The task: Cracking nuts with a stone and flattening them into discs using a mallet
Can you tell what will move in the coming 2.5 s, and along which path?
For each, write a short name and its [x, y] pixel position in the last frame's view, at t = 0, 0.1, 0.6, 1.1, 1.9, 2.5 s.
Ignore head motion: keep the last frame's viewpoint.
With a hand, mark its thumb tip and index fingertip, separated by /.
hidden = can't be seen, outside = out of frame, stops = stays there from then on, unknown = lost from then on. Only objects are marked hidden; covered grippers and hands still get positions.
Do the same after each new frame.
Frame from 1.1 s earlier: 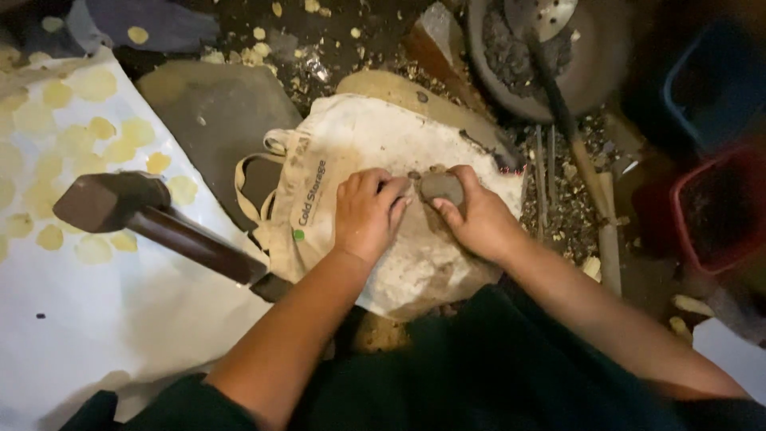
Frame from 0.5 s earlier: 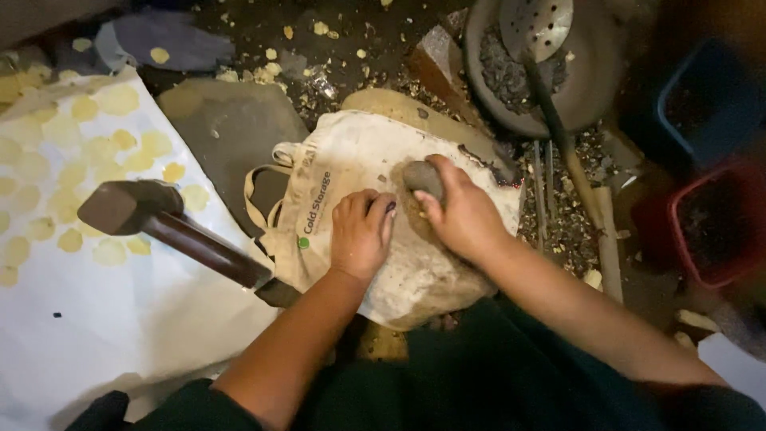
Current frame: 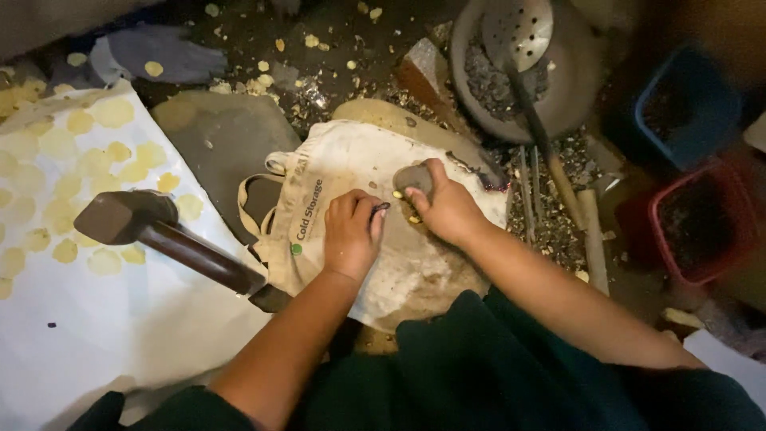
round grey stone: [413, 181] [405, 191] [402, 199] [411, 191] [401, 190] [412, 177]
left hand: [384, 212]/[378, 207] [382, 206]/[377, 204] [380, 210]/[381, 193] [391, 200]/[384, 195] [375, 202]/[377, 192] [375, 202]/[379, 183]
right hand: [409, 193]/[421, 169] [409, 212]/[408, 182] [409, 221]/[404, 186] [410, 210]/[420, 183] [404, 210]/[406, 180] [408, 190]/[421, 166]

